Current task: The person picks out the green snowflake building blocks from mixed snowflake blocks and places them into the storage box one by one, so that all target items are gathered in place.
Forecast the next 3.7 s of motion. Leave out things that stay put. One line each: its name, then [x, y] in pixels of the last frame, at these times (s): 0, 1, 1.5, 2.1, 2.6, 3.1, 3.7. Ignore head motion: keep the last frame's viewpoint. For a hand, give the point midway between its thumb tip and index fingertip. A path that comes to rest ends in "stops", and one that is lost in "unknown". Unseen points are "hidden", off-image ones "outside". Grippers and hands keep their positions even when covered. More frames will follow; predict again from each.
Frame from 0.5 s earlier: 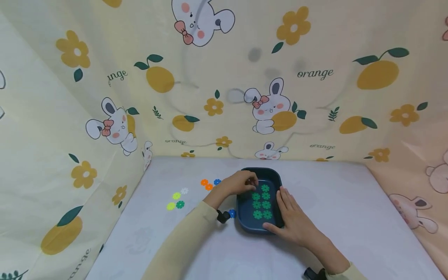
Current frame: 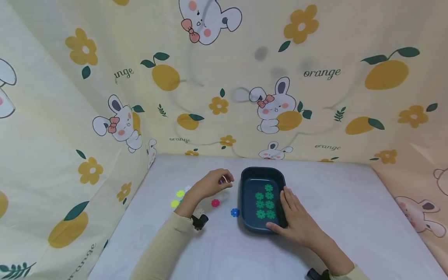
green snowflake block: [184, 202] [184, 202] [185, 202] [210, 188] [236, 180] [256, 179] [259, 185]
left hand: [236, 184] [189, 202] [190, 201] [213, 187] [240, 178] [260, 176] [265, 181]

